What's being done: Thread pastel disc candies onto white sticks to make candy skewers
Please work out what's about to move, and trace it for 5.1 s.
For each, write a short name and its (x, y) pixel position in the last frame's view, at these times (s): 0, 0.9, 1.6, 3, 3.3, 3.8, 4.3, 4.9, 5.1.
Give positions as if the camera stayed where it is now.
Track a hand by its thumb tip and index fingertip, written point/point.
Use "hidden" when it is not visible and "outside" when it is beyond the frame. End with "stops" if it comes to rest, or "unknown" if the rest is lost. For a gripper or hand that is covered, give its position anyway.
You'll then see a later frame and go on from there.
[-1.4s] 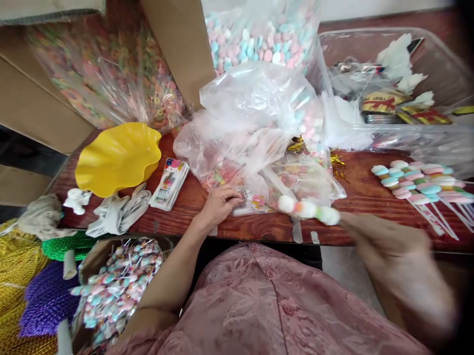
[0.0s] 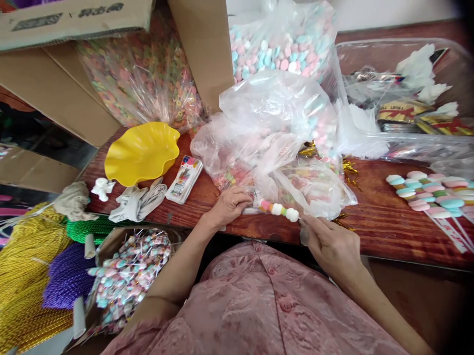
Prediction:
white candy skewer: (278, 209) (266, 211) (267, 213) (262, 212) (263, 217) (269, 227) (267, 226) (265, 223) (263, 220)
clear printed candy wrapper: (256, 202) (253, 209) (259, 213) (252, 212) (254, 217) (259, 230) (256, 228) (261, 223) (257, 220)
left hand: (251, 202)/(253, 205) (258, 213)/(254, 209) (258, 217)/(264, 215) (247, 217)/(250, 203) (259, 225)/(255, 225) (261, 251)/(257, 241) (267, 254)/(258, 240) (256, 225)/(255, 220) (263, 238)/(258, 217)
right hand: (308, 224)/(300, 218) (296, 222)/(289, 217) (303, 220)/(292, 218) (290, 214)/(283, 216) (295, 218)/(282, 215) (298, 219)/(286, 218) (296, 224)/(287, 220) (282, 225)/(279, 231) (278, 223)/(273, 226)

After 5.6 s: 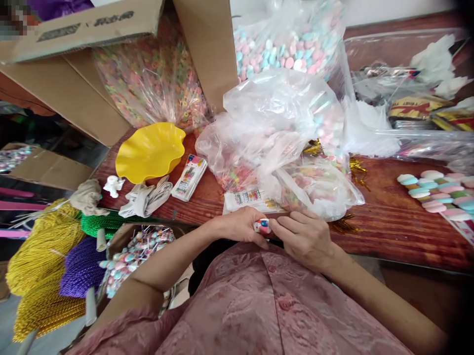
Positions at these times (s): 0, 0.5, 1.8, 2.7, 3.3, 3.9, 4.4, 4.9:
white candy skewer: (261, 227) (258, 218) (263, 215) (263, 245) (296, 219) (292, 215) (282, 214) (279, 216)
clear printed candy wrapper: (261, 227) (257, 218) (263, 215) (261, 245) (298, 218) (293, 214) (282, 214) (280, 215)
gold twist tie: hidden hidden hidden hidden hidden (387, 178) (284, 206) (277, 207)
left hand: (268, 249)/(260, 238) (266, 228)/(260, 223) (270, 194)/(275, 198) (289, 237)/(275, 246) (306, 221)/(291, 229) (299, 220)/(290, 226) (289, 215)/(287, 223) unknown
right hand: (281, 227)/(272, 228) (288, 215)/(282, 218) (273, 200)/(272, 205) (291, 231)/(287, 233) (376, 186)/(368, 186) (384, 184)/(380, 187) (292, 219)/(279, 211) (287, 219)/(284, 211)

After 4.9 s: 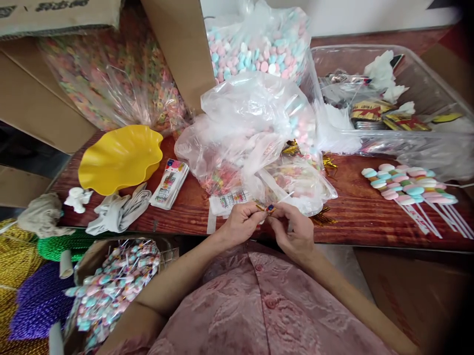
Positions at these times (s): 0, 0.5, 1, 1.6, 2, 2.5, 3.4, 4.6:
white candy skewer: (264, 216) (275, 220) (244, 261) (241, 263) (241, 215) (270, 247) (229, 241) hidden
clear printed candy wrapper: (264, 215) (276, 220) (243, 261) (240, 263) (241, 215) (270, 247) (227, 239) hidden
gold twist tie: (261, 207) (269, 217) (266, 248) (258, 225) (253, 212) (251, 212) (226, 240) hidden
right hand: (271, 219)/(268, 211) (274, 223)/(274, 227) (283, 268)/(269, 273) (267, 266)/(269, 266) (260, 228)/(261, 232) (255, 203)/(258, 212) (228, 239)/(232, 239) (406, 209)/(408, 207)

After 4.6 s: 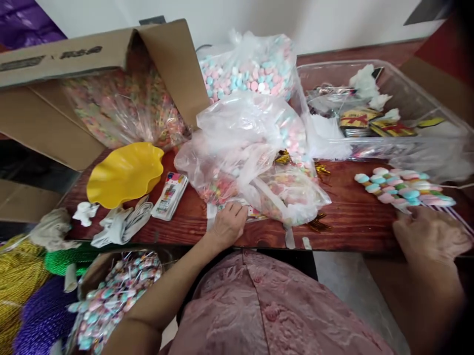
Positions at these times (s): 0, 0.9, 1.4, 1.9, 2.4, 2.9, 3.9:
blue and pink candy skewer: hidden hidden hidden hidden (265, 219) (286, 218) (260, 223)
left hand: (244, 216)/(245, 215) (237, 208)/(240, 210) (235, 214)/(238, 217) (234, 210)/(231, 213) (235, 211)/(233, 214) (236, 212)/(235, 215) (240, 216)/(240, 218)
right hand: (404, 213)/(407, 211) (430, 207)/(425, 206) unknown

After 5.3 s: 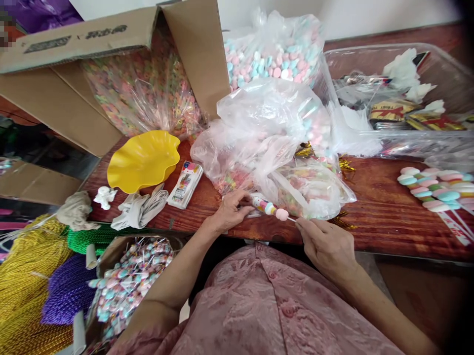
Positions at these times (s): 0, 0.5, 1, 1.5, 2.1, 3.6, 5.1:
blue and pink candy skewer: (269, 208) (266, 215) (268, 216) (266, 224) (269, 215) (262, 222) (273, 207)
clear printed candy wrapper: (256, 201) (258, 211) (260, 215) (262, 225) (261, 215) (257, 222) (273, 206)
left hand: (254, 208)/(254, 202) (259, 213)/(257, 213) (256, 219)/(259, 215) (272, 238)/(273, 228) (265, 231)/(264, 217) (269, 237)/(260, 229) (277, 196)/(267, 202)
right hand: (302, 226)/(298, 228) (304, 231)/(297, 231) (305, 224)/(300, 227) (307, 220)/(298, 224) (319, 216)/(303, 219) (296, 222)/(293, 229) (282, 195)/(276, 198)

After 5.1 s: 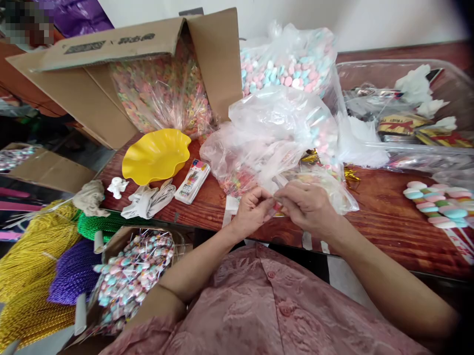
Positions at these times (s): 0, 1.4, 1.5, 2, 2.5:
blue and pink candy skewer: (276, 207) (273, 229) (264, 230) (285, 228) (299, 211)
clear printed candy wrapper: (276, 207) (272, 230) (263, 231) (283, 229) (299, 211)
left hand: (281, 197)/(270, 202) (290, 209)/(279, 221) (285, 211)/(275, 220) (291, 235)/(281, 243) (299, 216)/(290, 228)
right hand: (285, 196)/(279, 199) (289, 200)/(284, 202) (290, 204)/(284, 200) (294, 227)/(295, 233) (368, 203)/(361, 202)

